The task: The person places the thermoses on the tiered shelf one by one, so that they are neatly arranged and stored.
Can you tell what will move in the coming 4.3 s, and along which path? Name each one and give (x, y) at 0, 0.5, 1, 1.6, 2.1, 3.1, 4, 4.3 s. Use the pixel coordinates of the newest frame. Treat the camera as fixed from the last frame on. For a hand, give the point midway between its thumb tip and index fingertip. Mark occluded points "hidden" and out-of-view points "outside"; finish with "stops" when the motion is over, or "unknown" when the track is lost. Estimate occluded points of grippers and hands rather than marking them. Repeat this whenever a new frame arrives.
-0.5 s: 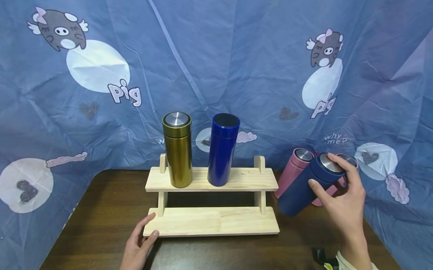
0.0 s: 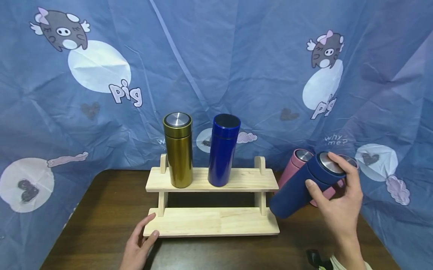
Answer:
matte navy blue thermos: (306, 187) (292, 172) (282, 160) (266, 155) (262, 154) (257, 152) stops
right hand: (312, 167) (297, 151) (283, 139) (268, 133) (263, 132) (257, 129) (263, 136) (264, 140)

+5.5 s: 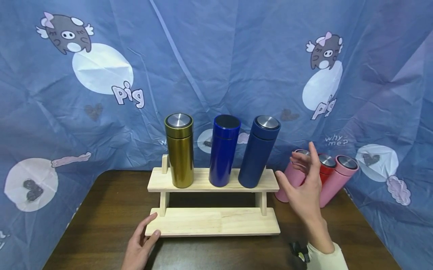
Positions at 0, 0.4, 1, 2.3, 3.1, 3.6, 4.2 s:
right hand: (287, 158) (295, 161) (304, 160) (337, 159) (338, 162) (335, 164) (336, 166)

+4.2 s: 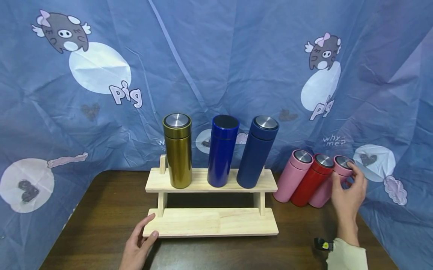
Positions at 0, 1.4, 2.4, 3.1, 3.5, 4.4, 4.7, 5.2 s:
pink thermos: (332, 182) (337, 183) (363, 177) (354, 183) (340, 184) (274, 193) (262, 195) (240, 195)
right hand: (334, 166) (338, 170) (368, 165) (364, 169) (349, 172) (280, 180) (267, 182) (244, 183)

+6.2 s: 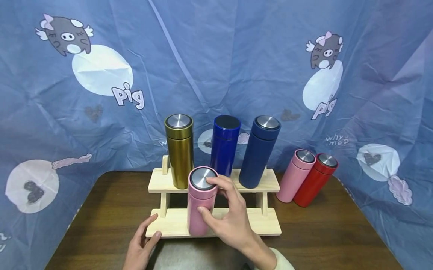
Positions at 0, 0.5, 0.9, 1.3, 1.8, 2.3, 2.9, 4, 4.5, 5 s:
pink thermos: (201, 202) (188, 203) (184, 201) (182, 200) stops
right hand: (202, 191) (190, 193) (185, 192) (183, 190) (181, 188) (180, 189) (192, 190) (256, 177) (278, 173) (298, 163)

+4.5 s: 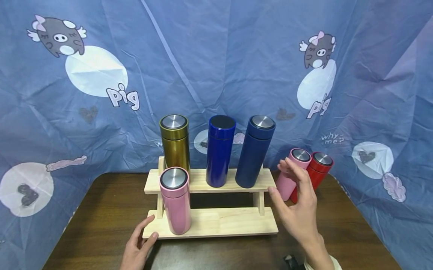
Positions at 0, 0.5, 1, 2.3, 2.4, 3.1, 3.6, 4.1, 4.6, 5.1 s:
red thermos: (313, 178) (313, 178) (313, 178) (313, 178) (313, 178) (309, 180) (311, 180) (313, 180) (322, 177) (327, 179)
right hand: (273, 172) (294, 162) (311, 157) (312, 161) (311, 162) (312, 163) (312, 163) (315, 162) (327, 160) (336, 161)

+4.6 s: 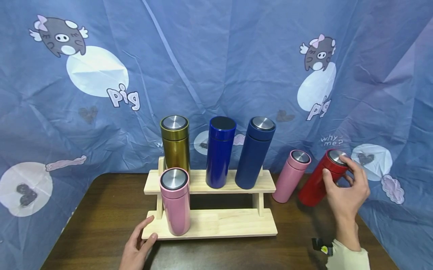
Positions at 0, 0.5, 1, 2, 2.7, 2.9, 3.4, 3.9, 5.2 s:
red thermos: (323, 178) (328, 181) (311, 185) (274, 193) (248, 200) (240, 201) (224, 202) (221, 203) (218, 201)
right hand: (326, 161) (336, 162) (319, 167) (279, 177) (251, 186) (242, 189) (225, 188) (222, 191) (219, 187)

